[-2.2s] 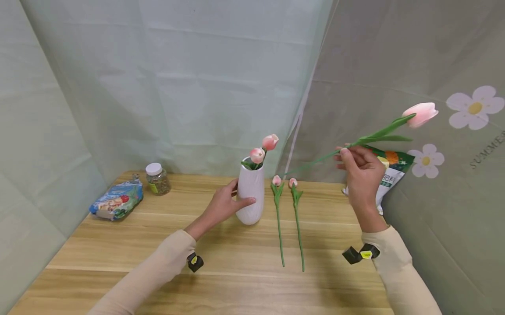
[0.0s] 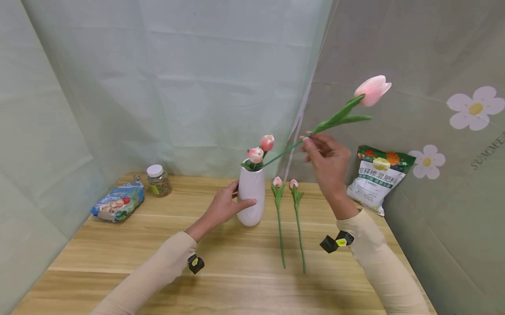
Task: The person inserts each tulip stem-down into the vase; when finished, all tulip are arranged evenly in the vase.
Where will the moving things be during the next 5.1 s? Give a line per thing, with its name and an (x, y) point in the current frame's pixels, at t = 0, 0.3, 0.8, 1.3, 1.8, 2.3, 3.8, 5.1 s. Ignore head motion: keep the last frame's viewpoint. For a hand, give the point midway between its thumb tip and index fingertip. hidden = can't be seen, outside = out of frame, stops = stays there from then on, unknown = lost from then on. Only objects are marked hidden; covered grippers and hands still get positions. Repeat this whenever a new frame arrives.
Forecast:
pink tulip with green stem: (323, 127) (311, 130) (290, 143) (276, 150) (266, 155) (260, 159) stops
right hand: (296, 138) (286, 142) (269, 156) (257, 165) (255, 165) (252, 172) (280, 194) (290, 214)

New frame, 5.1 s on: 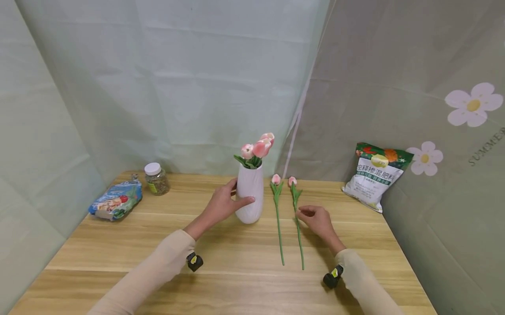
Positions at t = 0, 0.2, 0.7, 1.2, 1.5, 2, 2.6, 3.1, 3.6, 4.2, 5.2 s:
pink tulip with green stem: (297, 215) (297, 215) (297, 215) (297, 215) (297, 215) (299, 216) (306, 210) (313, 199) (319, 183) (326, 168) (337, 145)
right hand: (289, 212) (288, 213) (287, 214) (287, 214) (287, 215) (291, 216) (298, 209) (304, 199) (310, 185) (314, 175) (318, 155)

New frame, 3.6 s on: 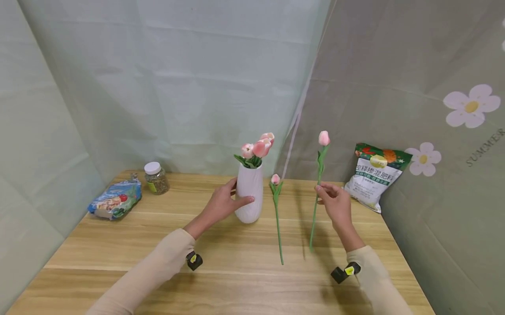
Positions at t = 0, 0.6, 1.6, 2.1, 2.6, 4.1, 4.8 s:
pink tulip with green stem: (319, 183) (325, 167) (337, 145) (345, 129) (348, 110) (297, 121) (285, 137)
right hand: (309, 185) (314, 175) (318, 155) (321, 137) (319, 121) (277, 133) (264, 150)

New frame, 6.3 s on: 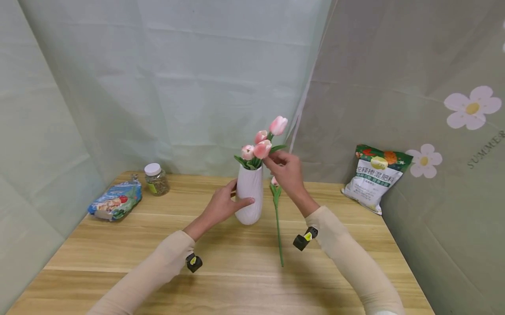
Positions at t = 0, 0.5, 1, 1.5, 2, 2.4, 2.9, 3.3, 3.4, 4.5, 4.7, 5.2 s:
right hand: (254, 158) (254, 162) (252, 164) (261, 166) (272, 183) (274, 195) (271, 207) (268, 210) (268, 210) (266, 214) (267, 215) (272, 215)

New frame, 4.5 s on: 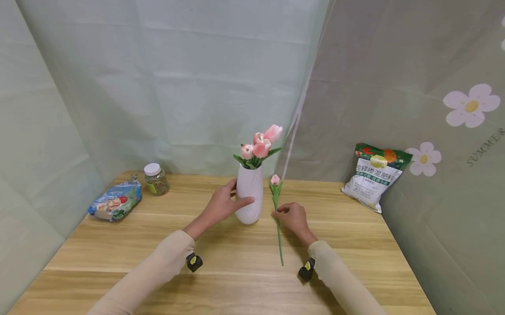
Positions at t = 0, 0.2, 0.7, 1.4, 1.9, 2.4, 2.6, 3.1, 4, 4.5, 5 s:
pink tulip with green stem: (277, 214) (278, 214) (281, 216) (289, 202) (295, 187) (302, 177) (304, 172) (314, 160) (332, 137) (340, 120) (333, 113)
right hand: (266, 214) (267, 214) (272, 215) (279, 202) (286, 189) (291, 182) (293, 179) (299, 172) (310, 152) (314, 132) (306, 125)

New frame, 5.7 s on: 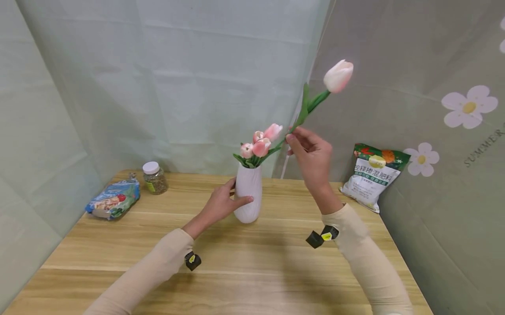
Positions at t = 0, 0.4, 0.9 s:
pink tulip with green stem: (300, 121) (287, 133) hidden
right hand: (280, 134) (268, 148) unknown

